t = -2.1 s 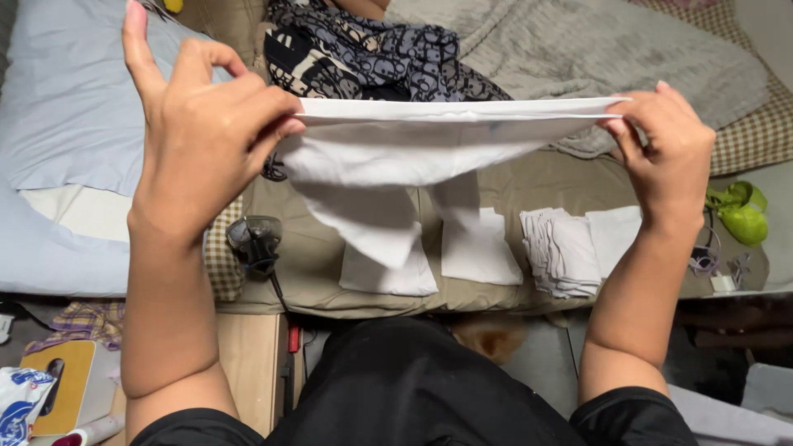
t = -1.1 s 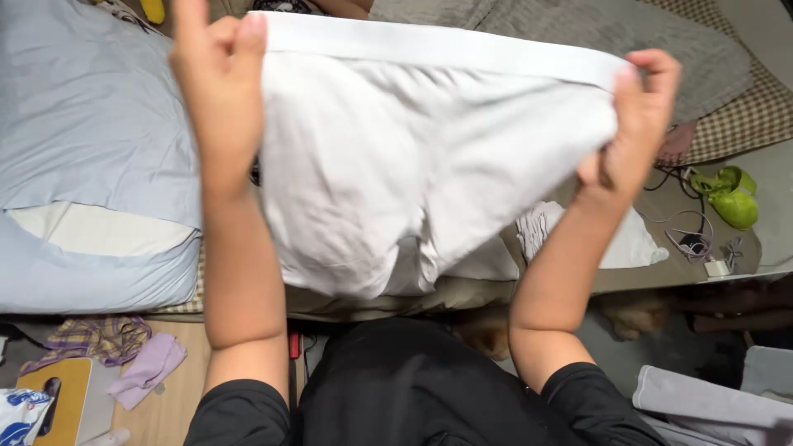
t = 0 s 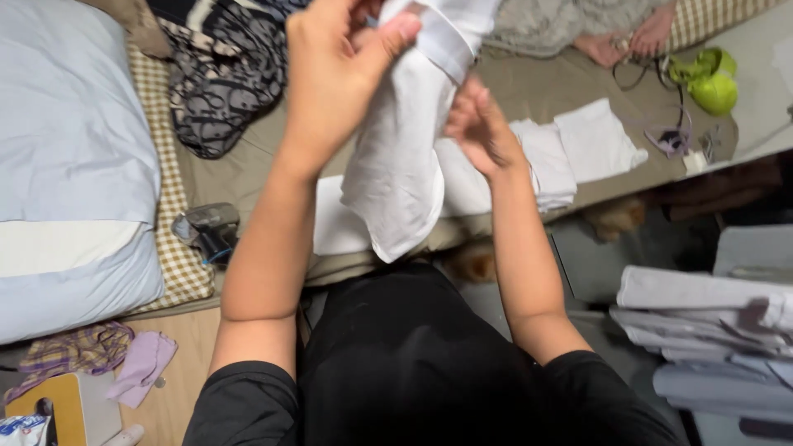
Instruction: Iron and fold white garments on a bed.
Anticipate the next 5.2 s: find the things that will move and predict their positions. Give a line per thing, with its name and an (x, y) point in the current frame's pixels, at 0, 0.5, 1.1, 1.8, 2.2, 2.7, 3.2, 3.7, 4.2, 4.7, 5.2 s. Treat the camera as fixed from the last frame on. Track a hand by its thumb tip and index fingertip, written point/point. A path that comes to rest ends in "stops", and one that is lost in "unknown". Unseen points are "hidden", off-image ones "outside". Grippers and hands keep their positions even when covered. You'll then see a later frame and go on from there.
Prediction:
white boxer shorts with blue mark: (409, 130) (406, 120) (461, 269) (438, 217) (437, 210) (425, 225) (439, 216) (275, 294) stops
plain white boxer shorts: (597, 141) (597, 141) (597, 141) (597, 141) (597, 141) (597, 141) (597, 141) (602, 108) (552, 5) (350, 125) (204, 223)
left hand: (413, 19)/(390, 8) (367, 98)/(358, 100) (431, 272)/(435, 261) (421, 239)/(407, 235) (417, 235)/(409, 230) (444, 248)/(446, 221) (461, 227)/(458, 198) (466, 210)/(458, 183) (452, 162)/(474, 172) (337, 187)/(325, 181) (237, 144)/(215, 101)
right hand: (485, 87)/(469, 60) (494, 117)/(500, 116) (481, 280)/(478, 269) (464, 228)/(471, 230) (463, 234)/(472, 238) (456, 248)/(463, 250) (559, 215)/(566, 214) (607, 188)/(618, 189) (549, 124)/(547, 119) (385, 187)/(384, 159) (342, 173)/(335, 182)

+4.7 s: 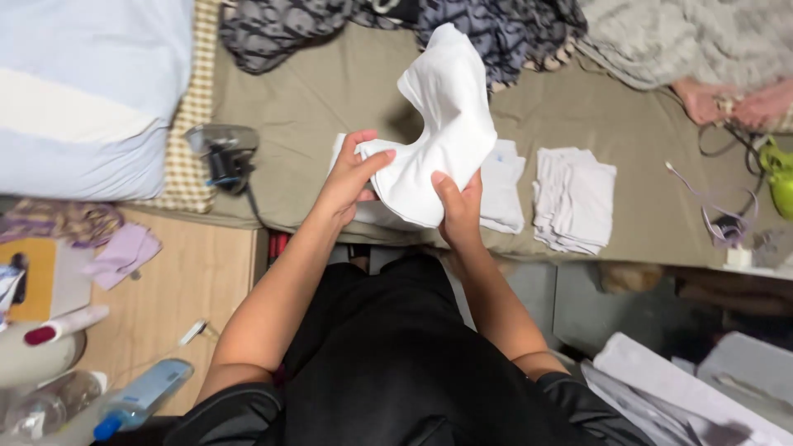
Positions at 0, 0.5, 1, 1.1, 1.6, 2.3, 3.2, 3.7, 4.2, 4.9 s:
plain white boxer shorts: (440, 130) (250, 164) (299, 117) (293, 112) (348, 85) (346, 80) (331, 68) (385, 69) (297, 127) (306, 102)
left hand: (387, 153)/(378, 138) (293, 88)/(283, 23) (329, 104)/(315, 65) (338, 106)/(316, 68) outside outside outside outside outside outside
right hand: (440, 177)/(451, 141) (401, 146)/(388, 150) (340, 119)/(354, 63) (353, 102)/(357, 53) (648, 63)/(621, 49) (706, 105)/(692, 48) (663, 94)/(675, 89) outside outside (422, 39)/(411, 21)

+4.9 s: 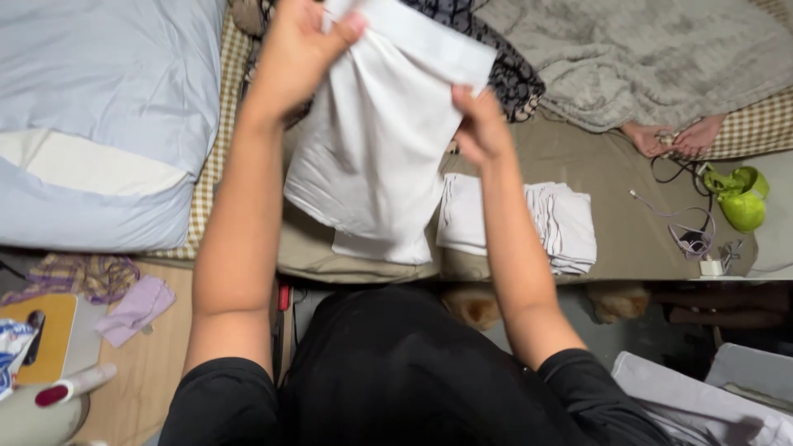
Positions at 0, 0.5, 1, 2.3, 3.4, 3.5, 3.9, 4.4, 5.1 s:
plain white boxer shorts: (384, 130) (390, 107) (380, 160) (370, 244) (417, 190) (423, 183) (372, 244) (367, 258) (370, 257)
left hand: (362, 14)/outside (309, 96)/(309, 87) (291, 140)/(285, 139) (342, 262)/(333, 261) unknown
right hand: (460, 84)/(445, 77) (466, 101)/(455, 84) (450, 124)/(458, 132) (404, 268)/(414, 271) unknown

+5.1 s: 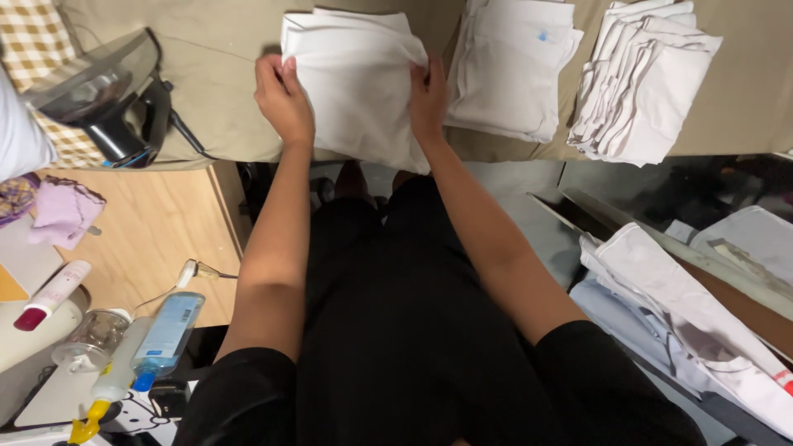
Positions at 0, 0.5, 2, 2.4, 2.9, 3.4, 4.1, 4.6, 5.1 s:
white boxer shorts with blue mark: (512, 74) (512, 74) (400, 68) (353, 79) (344, 89) (353, 116) (349, 107) (373, 109) (594, 20)
stack of folded white underwear: (511, 17) (511, 17) (385, 1) (339, 12) (336, 25) (361, 53) (354, 47) (378, 54) (469, 3)
left hand: (292, 57)/(282, 63) (372, 84)/(359, 47) (275, 67)/(341, 58) (316, 90)/(290, 64) (350, 95)/(338, 57) (359, 97)/(354, 62) (332, 88)/(316, 50) (348, 112)/(331, 98) (563, 23)/outside
right hand: (414, 62)/(421, 51) (386, 112)/(393, 76) (437, 97)/(444, 61) (381, 117)/(412, 70) (355, 115)/(372, 75) (363, 102)/(369, 70) (367, 112)/(390, 76) (402, 118)/(399, 105) (644, 41)/(670, 13)

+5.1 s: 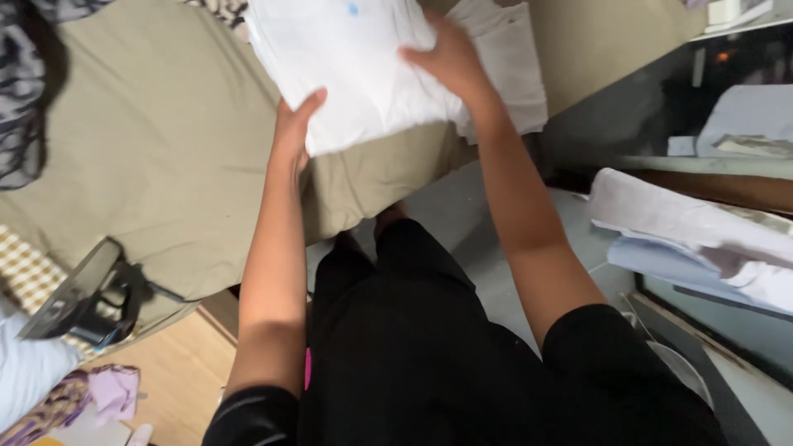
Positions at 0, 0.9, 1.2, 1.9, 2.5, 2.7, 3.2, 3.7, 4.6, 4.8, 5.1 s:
white boxer shorts with blue mark: (359, 68) outside stops
stack of folded white underwear: (237, 122) outside stops
white tank top: (511, 72) (542, 17) (350, 59) (188, 167) (234, 190) (224, 137) (251, 145) (294, 206) (337, 143) (282, 84) (298, 90)
left hand: (323, 93)/(312, 78) (355, 101)/(330, 84) (339, 100)/(359, 76) (135, 255)/(163, 201) (247, 268)/(162, 235) (218, 247)/(177, 222) (237, 290)/(197, 223) (281, 270)/(167, 305) (139, 304)/(135, 268) (82, 334)/(85, 272) (306, 182)/(281, 138)
right hand: (404, 60)/(414, 24) (560, 28)/(579, 27) (390, 129)/(390, 100) (230, 211)/(236, 200) (162, 231)/(203, 226) (182, 226)/(226, 221) (231, 261)/(258, 240) (480, 361)/(319, 252) (504, 99)/(424, 58) (413, 17)/(366, 12) (375, 92)/outside

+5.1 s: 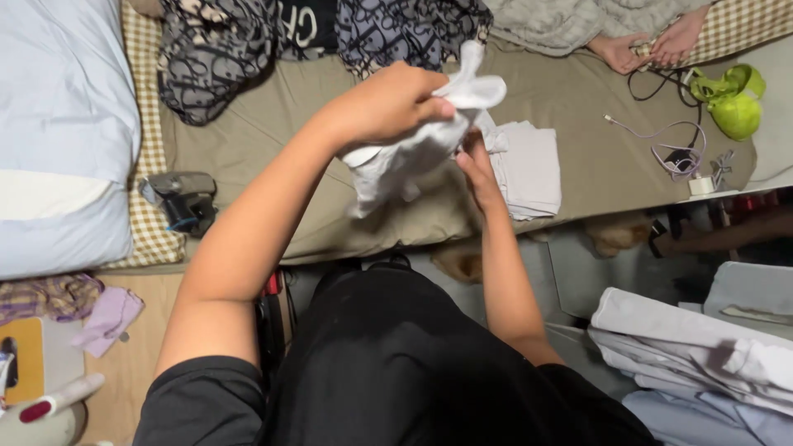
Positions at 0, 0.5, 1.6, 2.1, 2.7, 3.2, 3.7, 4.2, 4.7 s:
white tank top: (415, 146) (449, 132) (468, 127) (400, 121) (342, 90) (340, 224) (333, 189) (345, 192) (347, 184)
left hand: (451, 102)/(441, 96) (441, 146)/(437, 97) (402, 134)/(413, 74) (336, 97)/(339, 76) (315, 142)/(301, 112) (361, 311)/(361, 304) (306, 177)/(307, 179) (308, 164)/(308, 172) (311, 159)/(312, 163)
right hand: (460, 154)/(462, 119) (493, 79)/(486, 74) (557, 68)/(554, 48) (453, 48)/(448, 50) (427, 92)/(414, 79) (417, 280)/(409, 278) (359, 161)/(361, 163) (360, 155)/(360, 158) (350, 161)/(360, 143)

